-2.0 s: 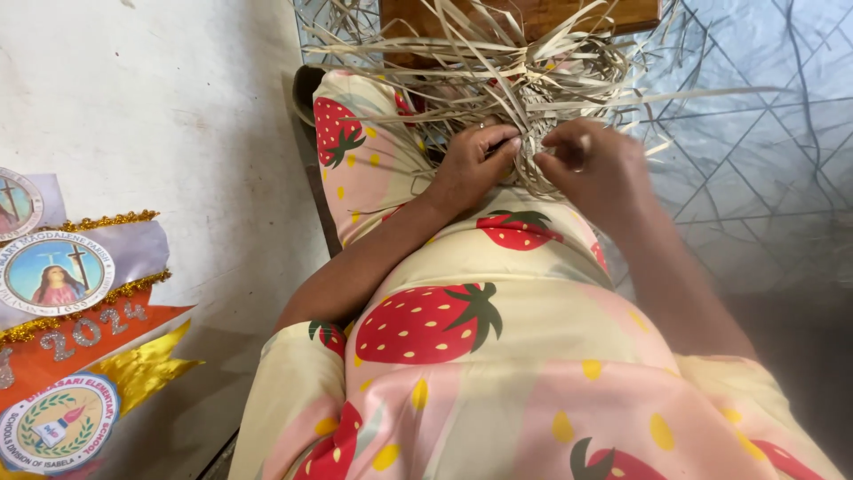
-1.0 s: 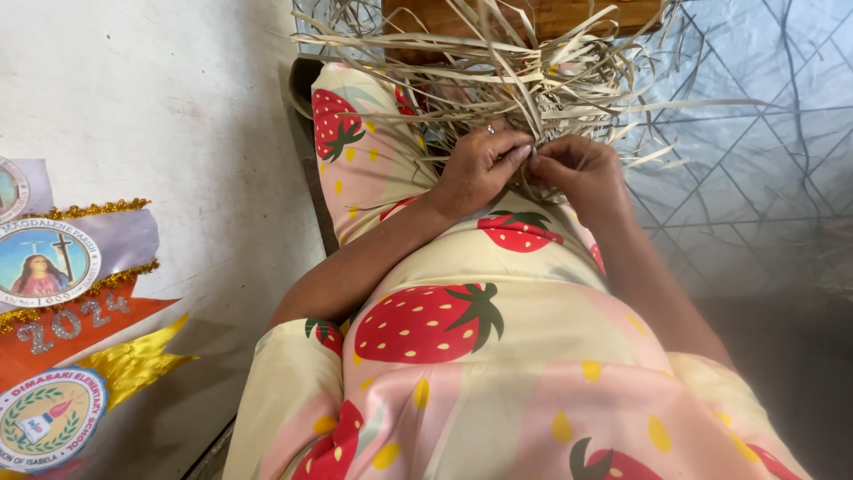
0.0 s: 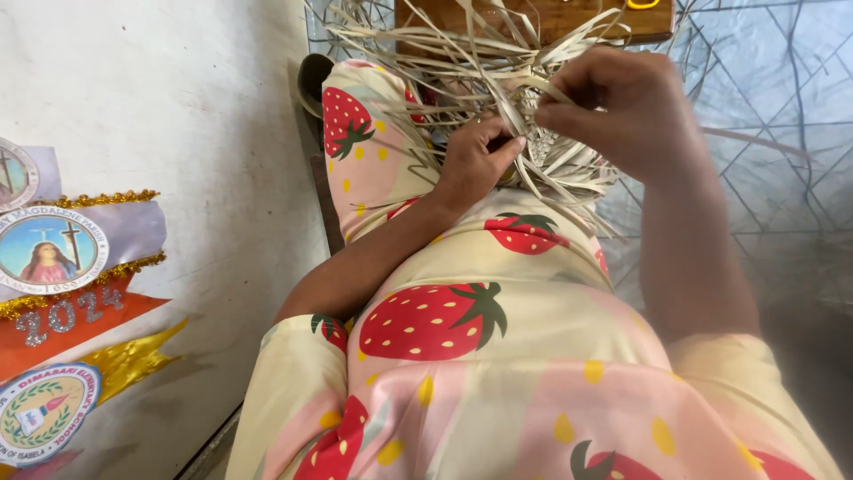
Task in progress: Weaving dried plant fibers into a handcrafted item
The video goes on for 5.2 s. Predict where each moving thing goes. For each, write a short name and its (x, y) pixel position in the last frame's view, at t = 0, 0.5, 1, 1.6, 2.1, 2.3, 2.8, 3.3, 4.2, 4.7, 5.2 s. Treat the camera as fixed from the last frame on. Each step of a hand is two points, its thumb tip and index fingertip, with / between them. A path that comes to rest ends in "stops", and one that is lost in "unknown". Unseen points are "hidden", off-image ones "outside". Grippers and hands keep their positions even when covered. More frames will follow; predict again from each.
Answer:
left hand: (523, 140)/(512, 148) (515, 128)/(510, 138) (525, 135)/(527, 131) (520, 129)/(523, 123) (527, 135)/(531, 126) (530, 133)/(532, 126) (523, 138)/(517, 139) (511, 137)/(502, 148) (525, 115)/(513, 119) (499, 97)/(497, 96) (509, 107)/(502, 114)
right hand: (539, 122)/(553, 110) (541, 168)/(549, 166) (541, 121)/(549, 102) (544, 122)/(555, 120) (532, 157)/(536, 155) (545, 157)/(552, 153) (525, 128)/(524, 131) (517, 125)/(520, 114) (515, 184)/(539, 153) (528, 172)/(527, 156) (490, 207)/(492, 188)

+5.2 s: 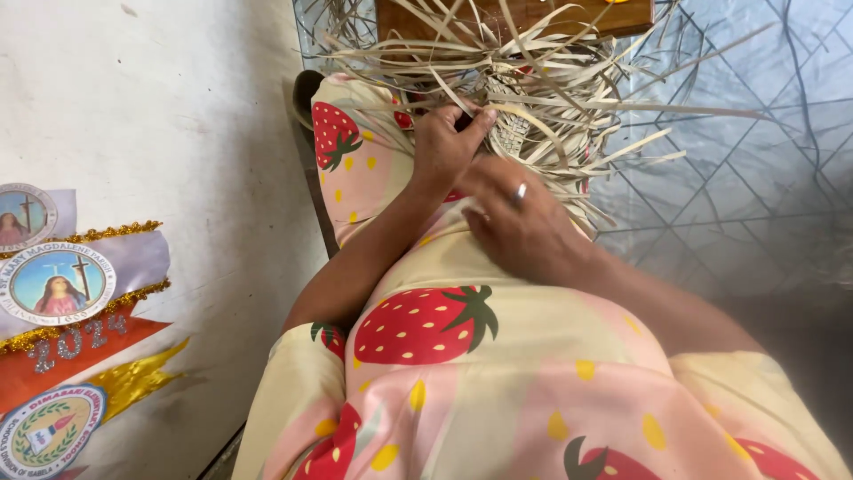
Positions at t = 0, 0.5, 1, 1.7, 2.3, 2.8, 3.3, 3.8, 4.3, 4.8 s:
woven dried-fiber piece with loose ends: (513, 123) (504, 129) (498, 126) (503, 111) (498, 93) (488, 105) (481, 104) (491, 96) (496, 116) (517, 114)
single long dried fiber strip: hidden hidden hidden outside (433, 37) (469, 119) (473, 126) (467, 115) hidden hidden
left hand: (488, 112)/(483, 120) (390, 41)/(396, 47) (391, 110)/(394, 102) (473, 124)/(464, 136) (469, 107)/(459, 105) (478, 113)/(466, 103) (482, 112)/(474, 110) (476, 118)/(458, 70) (483, 128)/(469, 71) (519, 113)/(497, 53)
right hand: (469, 211)/(470, 194) (528, 183)/(529, 186) (518, 180)/(525, 181) (738, 24)/(751, 32) (473, 118)/(475, 106) (486, 129)/(484, 91) (483, 127)/(479, 98) (475, 119)/(474, 111) outside (544, 248)/(534, 239)

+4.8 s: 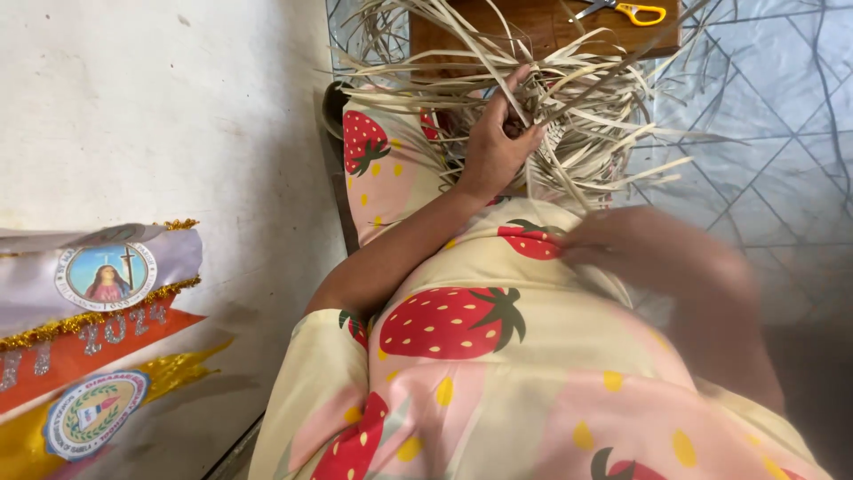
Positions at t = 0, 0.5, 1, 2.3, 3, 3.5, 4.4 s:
woven dried-fiber piece with loose ends: (544, 127) (549, 119) (558, 115) (551, 120) (547, 120) (498, 114) (518, 119)
left hand: (545, 126)/(527, 69) (553, 137)/(537, 77) (558, 145)/(551, 86) (538, 123)/(534, 88) (548, 136)/(533, 83) (550, 157)/(547, 96) (483, 139)/(483, 131)
right hand: (565, 257)/(555, 249) (565, 142)/(561, 138) (574, 122)/(570, 131) (457, 193)/(427, 182) (545, 105)/(553, 108) (409, 211)/(423, 200) (442, 154)/(440, 177)

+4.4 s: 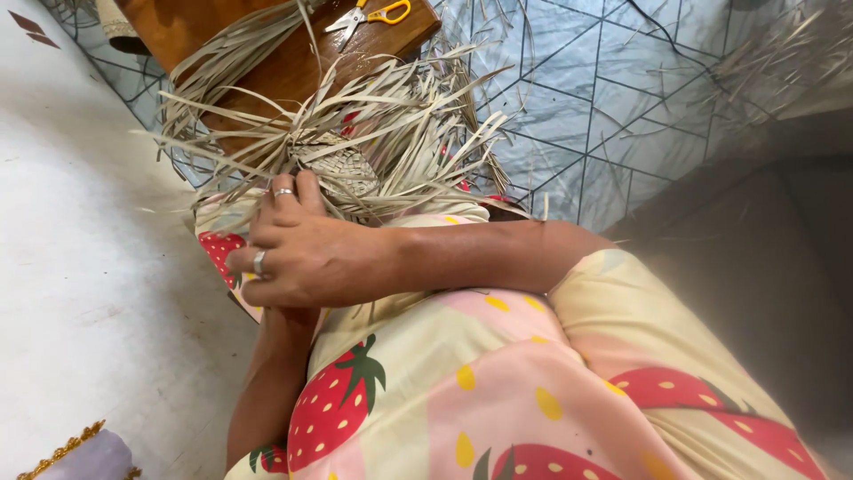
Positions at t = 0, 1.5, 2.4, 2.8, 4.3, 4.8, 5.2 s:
woven dried-fiber piece with loose ends: (336, 163) (352, 181) (342, 175) (348, 174) (329, 121) (355, 159) (350, 163)
left hand: (320, 196)/(312, 191) (331, 199)/(324, 203) (355, 203)/(355, 196) (359, 199)/(357, 190) (326, 150)/(326, 153) (364, 191)/(365, 191) (369, 196)/(370, 197)
right hand: (237, 261)/(252, 279) (382, 157)/(382, 156) (348, 153)/(343, 162) (371, 159)/(358, 171) (340, 135)/(343, 130) (375, 168)/(380, 165) (361, 166)/(360, 160)

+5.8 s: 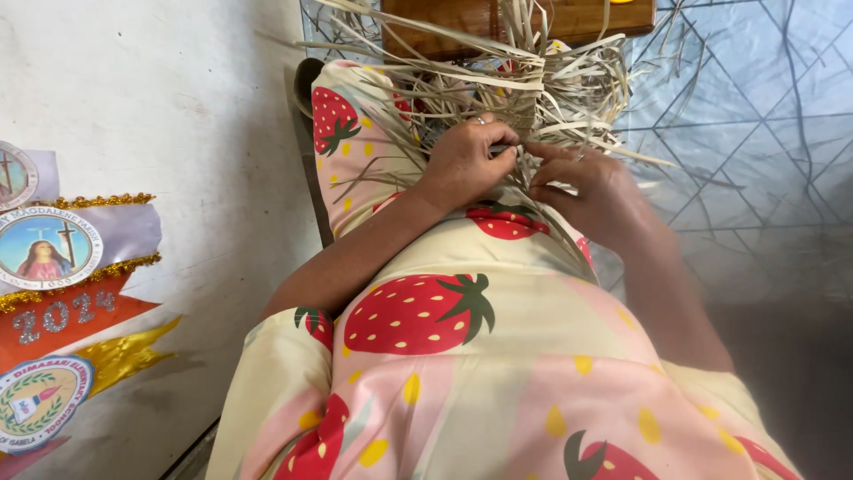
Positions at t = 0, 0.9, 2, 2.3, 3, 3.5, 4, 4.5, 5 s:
left hand: (518, 149)/(514, 148) (515, 140)/(517, 140) (502, 134)/(490, 138) (504, 137)/(492, 145) (505, 138)/(502, 129) (505, 139)/(507, 124) (511, 128)/(500, 128) (509, 129)/(504, 127) (515, 139)/(515, 124)
right hand: (534, 194)/(536, 183) (513, 164)/(518, 157) (530, 148)/(535, 162) (514, 172)/(508, 166) (528, 107)/(531, 89) (522, 119)/(522, 101) (523, 138)/(540, 140) (531, 141)/(530, 140) (559, 99)/(542, 97)

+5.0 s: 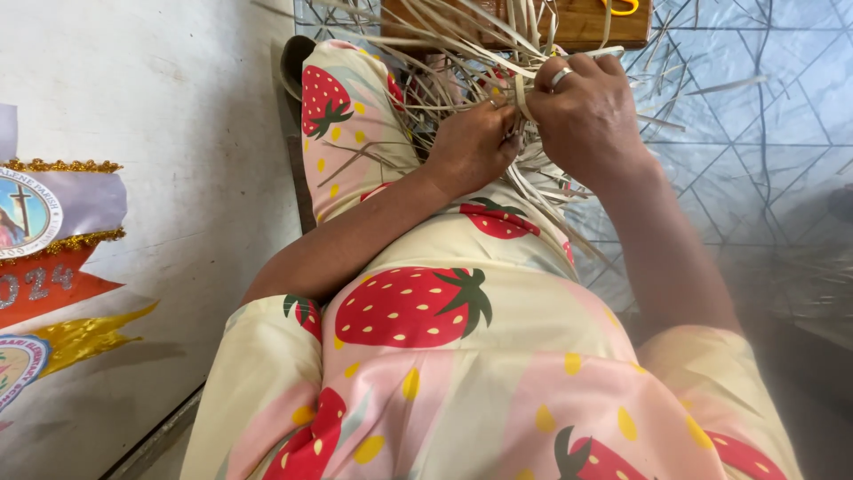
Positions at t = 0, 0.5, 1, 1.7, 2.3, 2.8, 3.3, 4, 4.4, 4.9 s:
woven dried-fiber piece with loose ends: (522, 104) (517, 97) (517, 99) (523, 114) (510, 102) (517, 101) (554, 104) (542, 125) (548, 111) (551, 132)
left hand: (515, 138)/(516, 124) (504, 112)/(498, 115) (506, 110)/(500, 121) (503, 134)/(498, 128) (481, 118)/(495, 107) (500, 129)/(501, 129) (546, 154)/(547, 159) (545, 177)/(543, 191) (558, 179)/(542, 177) (533, 203)/(544, 190)
right hand: (564, 102)/(547, 99) (522, 131)/(511, 132) (522, 131)/(529, 122) (427, 216)/(426, 197) (509, 117)/(512, 110) (507, 182)/(510, 169) (561, 161)/(565, 161) (591, 234)/(578, 227) (572, 171)/(573, 121) (612, 186)/(629, 146)

